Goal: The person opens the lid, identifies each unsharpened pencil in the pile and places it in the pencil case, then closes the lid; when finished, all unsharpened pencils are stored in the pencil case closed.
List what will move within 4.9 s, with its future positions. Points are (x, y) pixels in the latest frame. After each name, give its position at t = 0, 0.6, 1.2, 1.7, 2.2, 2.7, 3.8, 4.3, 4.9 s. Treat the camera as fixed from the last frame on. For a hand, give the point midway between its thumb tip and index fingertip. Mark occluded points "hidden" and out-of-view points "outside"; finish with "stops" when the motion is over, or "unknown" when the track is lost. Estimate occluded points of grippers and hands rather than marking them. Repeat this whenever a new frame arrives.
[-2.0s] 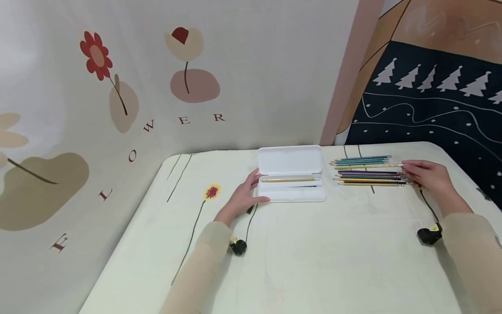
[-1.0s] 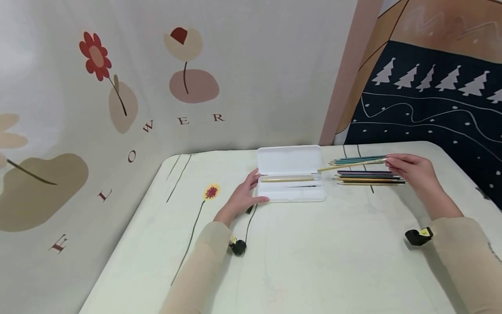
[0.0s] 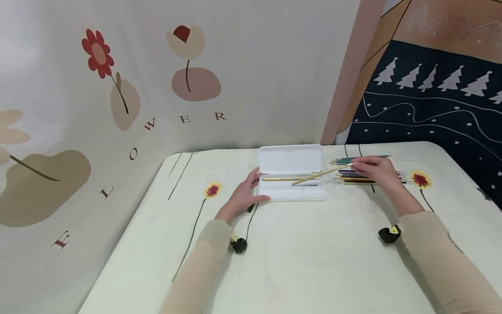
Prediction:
yellow striped pencil: (322, 174) (307, 178) (297, 180) (292, 181) stops
right hand: (346, 162) (331, 168) (321, 173) (316, 176) (315, 177) (318, 175) (335, 172) (350, 167) (375, 160)

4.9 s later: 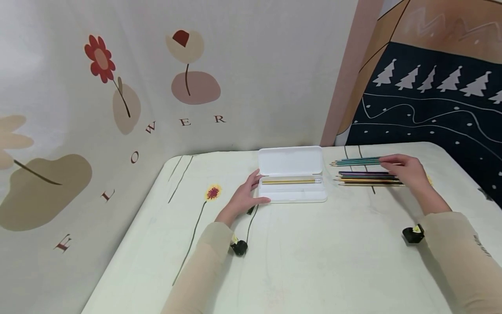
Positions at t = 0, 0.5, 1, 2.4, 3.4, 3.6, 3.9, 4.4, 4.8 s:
navy striped pencil: (371, 172) (371, 172) (370, 173) (371, 167) (361, 167) (356, 168) (349, 169) (337, 173) (324, 177)
right hand: (375, 161) (396, 158) (400, 167) (402, 164) (390, 159) (384, 157) (376, 158) (361, 161) (348, 165)

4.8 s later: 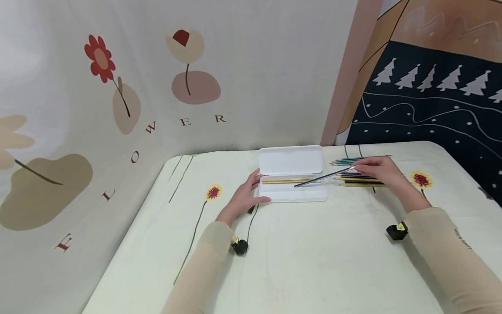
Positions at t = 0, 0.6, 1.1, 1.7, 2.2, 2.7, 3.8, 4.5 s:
navy striped pencil: (325, 176) (307, 180) (296, 181) (294, 185) stops
right hand: (348, 164) (330, 170) (321, 175) (321, 176) (318, 179) (333, 173) (387, 160) (407, 169)

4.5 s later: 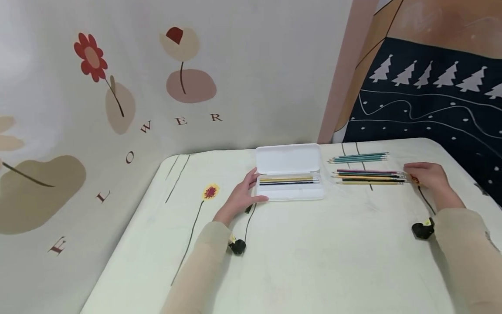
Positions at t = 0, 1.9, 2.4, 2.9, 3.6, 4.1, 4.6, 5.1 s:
red striped pencil: (370, 171) hidden (357, 167) (342, 168) (318, 177) (301, 179) (290, 183) (289, 185)

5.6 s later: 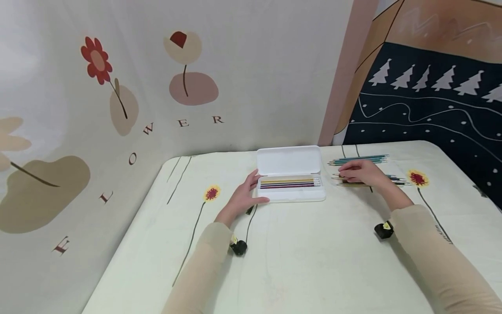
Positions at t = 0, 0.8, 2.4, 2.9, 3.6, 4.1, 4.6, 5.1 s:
dark green striped pencil: hidden hidden hidden (372, 176) (360, 170) (340, 172) (319, 177) (298, 180)
right hand: (333, 172) (361, 166) unknown

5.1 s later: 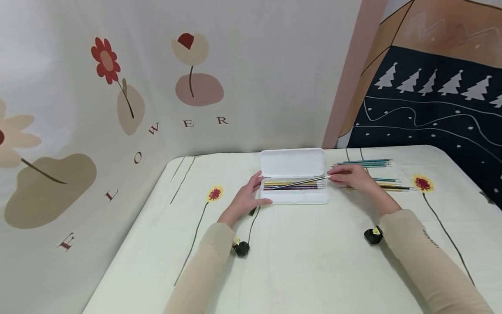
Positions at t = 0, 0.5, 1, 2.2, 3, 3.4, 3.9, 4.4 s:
black pencil: (379, 187) (379, 187) (379, 187) (379, 187) (379, 185) (368, 173) (335, 173) (303, 182)
right hand: (323, 175) (318, 177) (337, 174) (405, 176) (405, 181) (394, 169) (359, 166) (326, 173)

